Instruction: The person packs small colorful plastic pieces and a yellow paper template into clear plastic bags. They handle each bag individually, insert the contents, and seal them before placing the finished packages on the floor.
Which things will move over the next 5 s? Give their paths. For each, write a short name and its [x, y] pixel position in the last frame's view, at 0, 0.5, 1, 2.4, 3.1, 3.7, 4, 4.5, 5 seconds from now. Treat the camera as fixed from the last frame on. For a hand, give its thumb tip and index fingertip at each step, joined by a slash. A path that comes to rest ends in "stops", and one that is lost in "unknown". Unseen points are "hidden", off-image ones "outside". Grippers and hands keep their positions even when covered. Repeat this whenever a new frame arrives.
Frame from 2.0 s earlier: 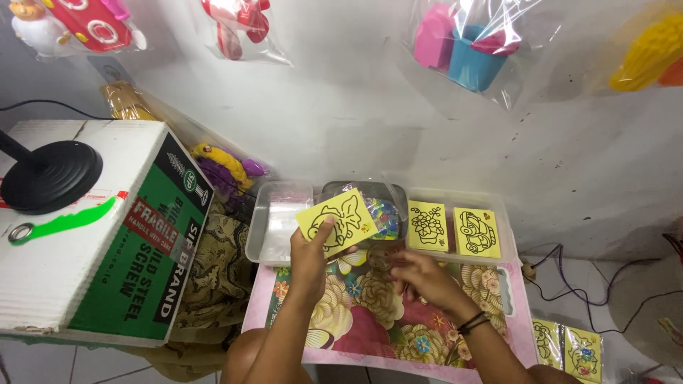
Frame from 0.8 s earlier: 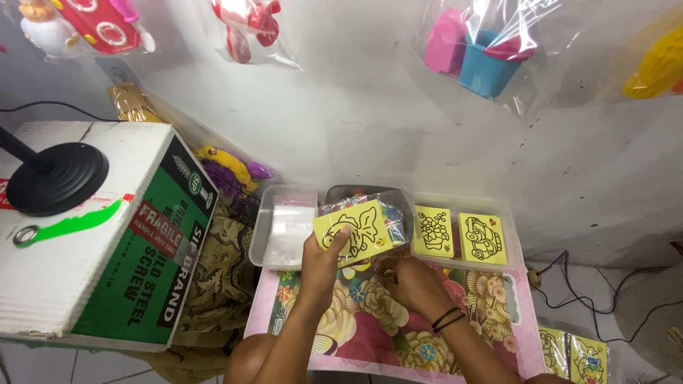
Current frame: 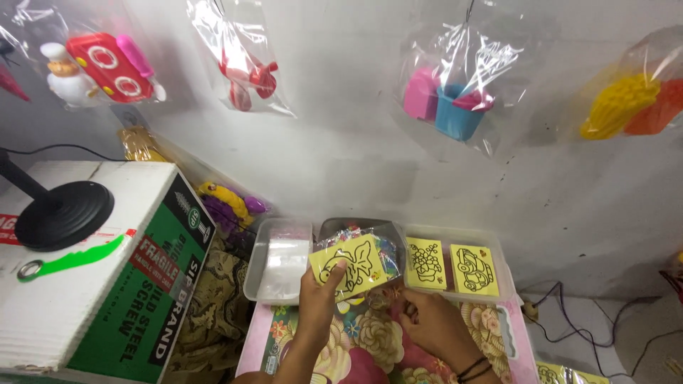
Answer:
clear plastic bag: [368, 251] [368, 255] [367, 255] [370, 260] [372, 260] [373, 261] [375, 263] stops
right hand: [408, 319]/[409, 320] [414, 343]/[415, 343] [415, 342]/[406, 339] [404, 341]/[403, 342] [395, 328]/[395, 326] [396, 327]/[395, 326] [403, 331]/[392, 321] [411, 326]/[396, 321] [406, 330]/[394, 320]

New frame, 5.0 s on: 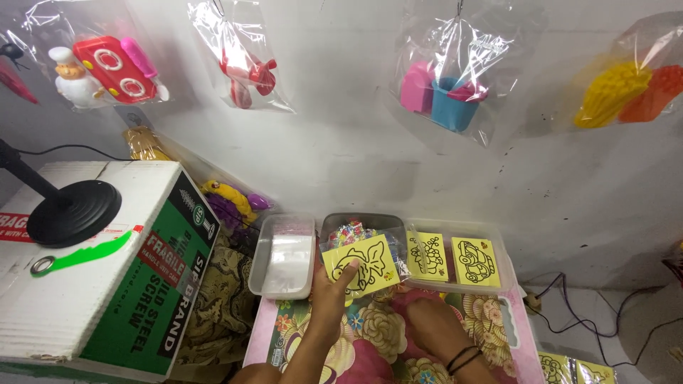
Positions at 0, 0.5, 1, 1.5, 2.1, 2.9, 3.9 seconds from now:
yellow paper template with fish drawing: [361, 267] [362, 266] [367, 268] [380, 279] [394, 287] [392, 297] [387, 291]
clear plastic bag: [383, 256] [384, 257] [409, 256] [423, 275] [440, 280] [438, 290] [436, 289]
left hand: [353, 266]/[354, 263] [355, 266]/[353, 262] [359, 267]/[359, 262] [372, 276]/[373, 272] [380, 278]/[382, 283] [386, 281]/[389, 285] [378, 276]/[381, 281]
right hand: [411, 322]/[399, 312] [418, 323]/[397, 308] [428, 266]/[423, 263] [429, 270]/[431, 262] [430, 268]/[428, 261] [409, 285]/[407, 278] [418, 274]/[416, 272]

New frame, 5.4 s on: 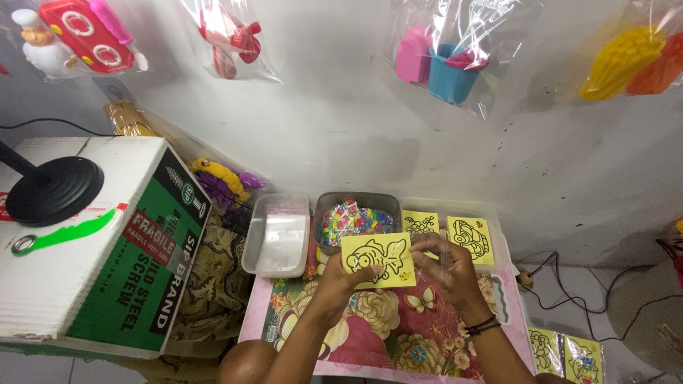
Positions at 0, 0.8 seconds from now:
right hand: [413, 259]/[413, 254] [435, 244]/[413, 250]

